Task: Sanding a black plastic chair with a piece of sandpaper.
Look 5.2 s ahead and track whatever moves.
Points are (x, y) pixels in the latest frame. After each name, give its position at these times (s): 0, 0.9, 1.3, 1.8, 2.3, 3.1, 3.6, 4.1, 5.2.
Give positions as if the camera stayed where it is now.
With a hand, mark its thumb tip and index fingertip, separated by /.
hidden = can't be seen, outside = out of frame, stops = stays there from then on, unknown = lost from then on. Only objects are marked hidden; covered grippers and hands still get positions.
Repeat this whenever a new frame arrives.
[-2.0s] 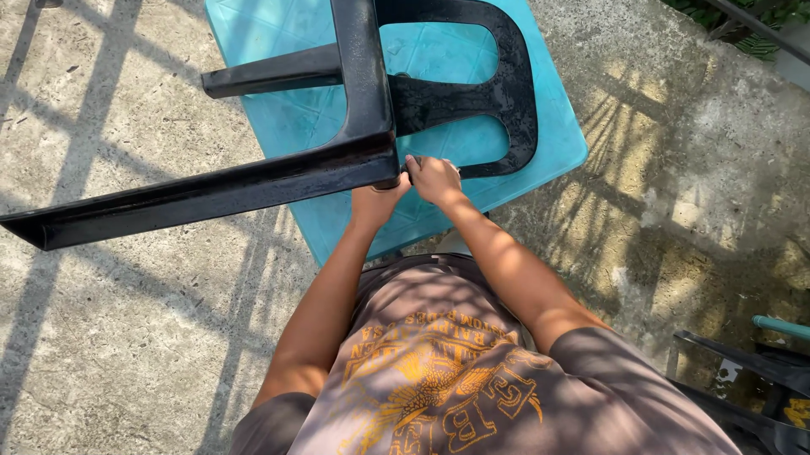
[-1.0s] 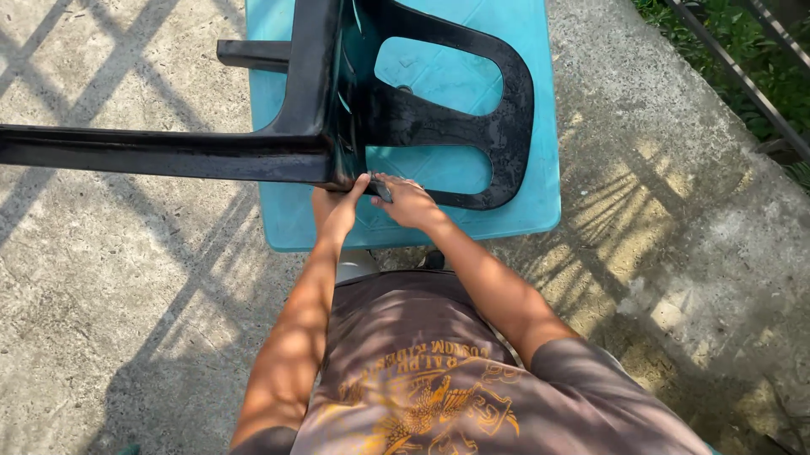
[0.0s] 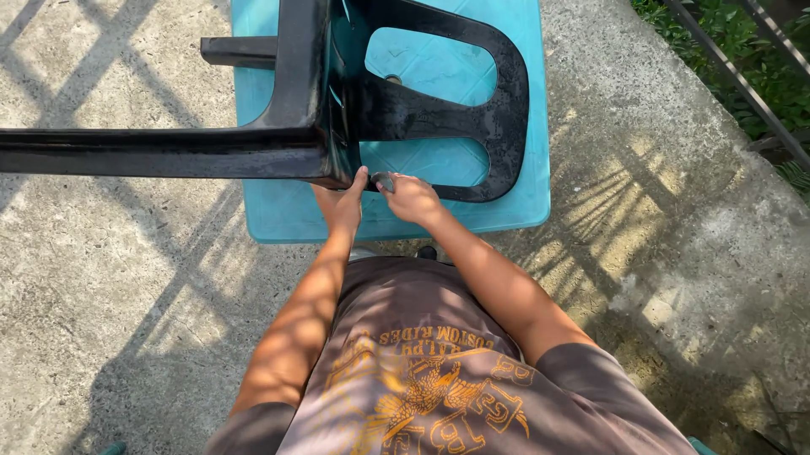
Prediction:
black plastic chair: (344, 97) (340, 94) (342, 95) (343, 96) (342, 96) (343, 91) (343, 94) (334, 98) (293, 103)
gray piece of sandpaper: (386, 182) (382, 177) (387, 166) (403, 185) (400, 185) (413, 162) (427, 166) (425, 176) (399, 197)
left hand: (363, 166)/(334, 158) (360, 166)/(346, 169) (361, 168)/(359, 172) (360, 172)/(363, 174) (360, 171)/(363, 175) (362, 163)/(366, 170) (364, 164)/(349, 165) (395, 174)/(404, 184) (354, 180)/(342, 178)
right hand: (376, 182)/(381, 173) (378, 185)/(383, 180) (381, 167)/(390, 176) (383, 198)/(390, 191) (390, 196)/(395, 181) (406, 168)/(421, 178) (428, 158)/(433, 159) (412, 197)/(415, 175) (390, 196)/(404, 192)

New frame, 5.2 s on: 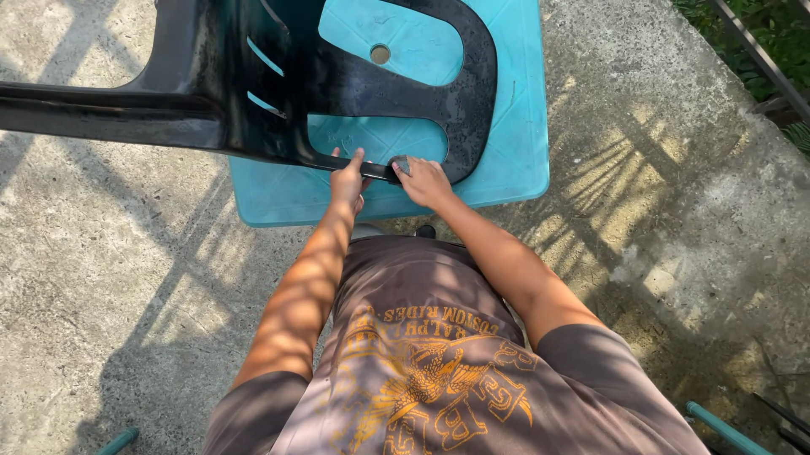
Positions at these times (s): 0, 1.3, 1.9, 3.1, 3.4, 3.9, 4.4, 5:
black plastic chair: (289, 70) (310, 55) (314, 56) (309, 62) (307, 61) (293, 67) (292, 78) (299, 90)
gray piece of sandpaper: (402, 166) (407, 183) (448, 181) (435, 169) (466, 143) (424, 175) (426, 169) (445, 220)
left hand: (356, 149)/(344, 149) (373, 152)/(374, 152) (378, 154)/(379, 156) (412, 197)/(393, 159) (418, 211)/(409, 169) (392, 197)/(392, 174) (399, 204)/(394, 174) (432, 205)/(418, 174)
right hand: (394, 165)/(407, 161) (407, 202)/(407, 171) (443, 208)/(439, 181) (427, 202)/(426, 169) (457, 168)/(462, 138) (428, 195)/(423, 173) (423, 189)/(433, 174) (438, 230)/(446, 214)

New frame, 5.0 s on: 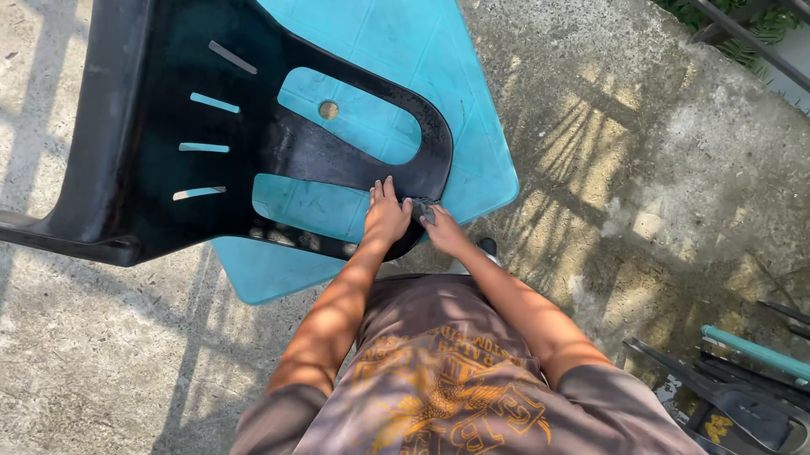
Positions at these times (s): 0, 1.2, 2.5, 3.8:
black plastic chair: (247, 133) (289, 188) (255, 189) (285, 133)
gray piece of sandpaper: (425, 210) (467, 186) (380, 202) (353, 200)
left hand: (409, 200)/(387, 175) (445, 219)/(435, 218) (313, 239)/(312, 241) (362, 209)/(348, 209)
right hand: (423, 222)/(425, 204) (473, 202)/(471, 184) (383, 206)/(378, 196) (352, 182)/(349, 178)

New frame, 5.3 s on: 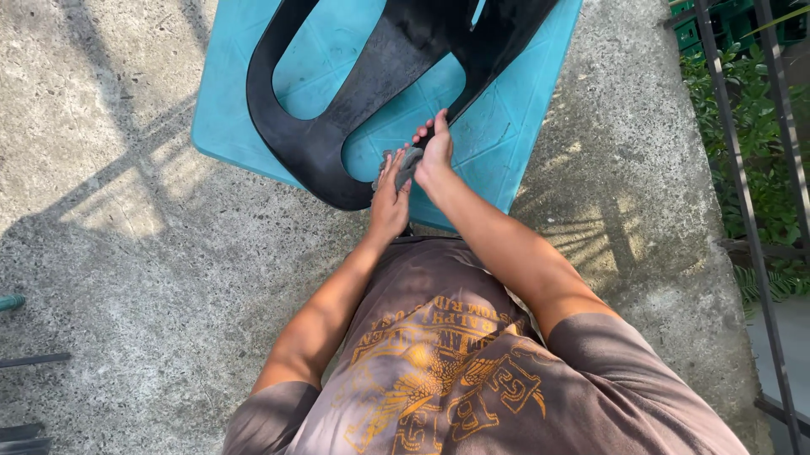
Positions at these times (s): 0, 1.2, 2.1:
black plastic chair: (424, 25) (415, 54) (407, 48)
gray piece of sandpaper: (401, 166) (390, 201) (428, 162)
left hand: (409, 181)/(402, 150) (387, 216)/(395, 186) (429, 183)/(432, 151)
right hand: (447, 109)/(430, 126) (469, 125)/(438, 133) (467, 137)/(445, 145)

